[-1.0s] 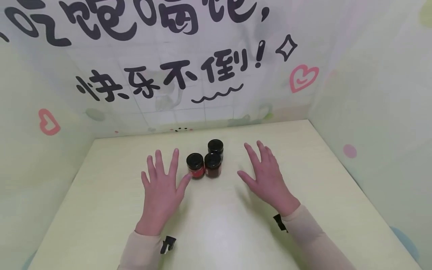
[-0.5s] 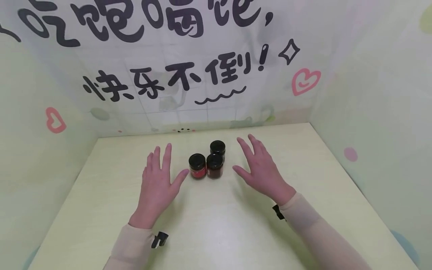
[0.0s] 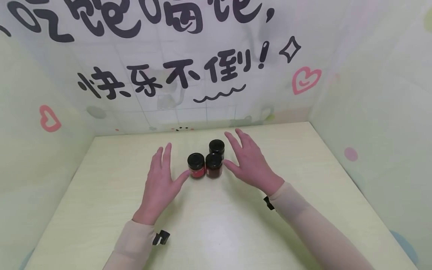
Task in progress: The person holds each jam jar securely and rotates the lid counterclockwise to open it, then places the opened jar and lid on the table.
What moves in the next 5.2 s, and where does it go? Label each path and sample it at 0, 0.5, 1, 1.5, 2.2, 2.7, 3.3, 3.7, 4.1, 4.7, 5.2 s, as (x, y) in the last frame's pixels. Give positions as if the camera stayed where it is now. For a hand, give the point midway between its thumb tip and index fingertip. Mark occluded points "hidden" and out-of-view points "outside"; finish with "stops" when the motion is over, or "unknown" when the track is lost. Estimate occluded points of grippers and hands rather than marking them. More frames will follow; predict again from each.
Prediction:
black jar lid with white underside: (196, 160) (196, 160) (196, 160) (196, 160) (195, 160) (195, 160) (193, 159) (194, 157) (197, 159) (199, 161) (204, 163)
left hand: (174, 158) (175, 157) (178, 156) (184, 159) (190, 165) (193, 167) (192, 166) (190, 164) (191, 165) (194, 169) (195, 169)
right hand: (219, 147) (208, 146) (204, 148) (198, 150) unknown

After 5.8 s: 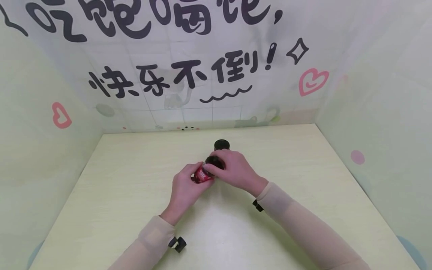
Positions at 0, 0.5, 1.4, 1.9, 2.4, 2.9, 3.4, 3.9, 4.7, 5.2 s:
glass jam jar with red label: (204, 173) (203, 174) (204, 176) (204, 177) (204, 179) stops
black jar lid with white underside: (213, 164) (211, 165) (211, 168) (212, 168) (213, 170) (213, 169) (212, 170) (214, 170) stops
left hand: (204, 171) (205, 173) (204, 177) (205, 178) (205, 180) (205, 180) (205, 180) (207, 181) (208, 184) (207, 186)
right hand: (202, 164) (201, 165) (199, 168) (199, 169) (200, 171) (201, 170) (200, 172) (202, 172) (203, 175) (202, 176)

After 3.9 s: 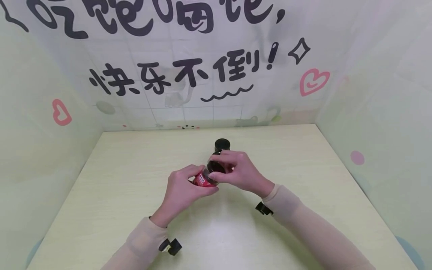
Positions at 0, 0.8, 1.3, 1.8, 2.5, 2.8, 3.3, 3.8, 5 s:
black jar lid with white underside: (215, 169) (217, 170) (216, 171) (217, 172) (217, 171) (218, 173) (218, 174) (220, 175) (222, 175)

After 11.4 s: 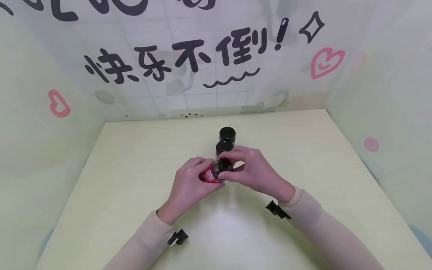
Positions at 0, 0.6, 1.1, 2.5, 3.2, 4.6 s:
glass jam jar with red label: (211, 173) (213, 174) (212, 174) (214, 181) (211, 183) (182, 177)
black jar lid with white underside: (225, 167) (227, 168) (226, 168) (226, 174) (226, 177) (255, 178)
left hand: (214, 173) (215, 175) (215, 174) (215, 182) (213, 186) (181, 176)
right hand: (212, 169) (214, 170) (214, 163) (214, 173) (215, 178) (248, 179)

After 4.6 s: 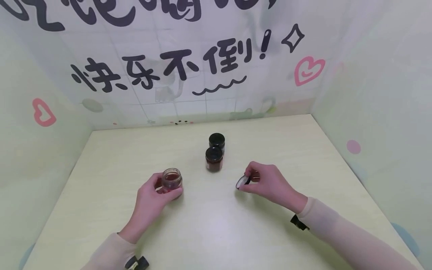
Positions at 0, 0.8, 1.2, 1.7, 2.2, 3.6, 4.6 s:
glass jam jar with red label: (171, 183) (149, 183) (145, 183) (144, 187) stops
black jar lid with white underside: (243, 181) (262, 182) (267, 184) stops
left hand: (171, 182) (148, 181) (144, 182) (143, 185) (143, 186) (141, 173) (153, 165)
right hand: (237, 184) (260, 187) (265, 190) (265, 192) (266, 194) (256, 179) (241, 164)

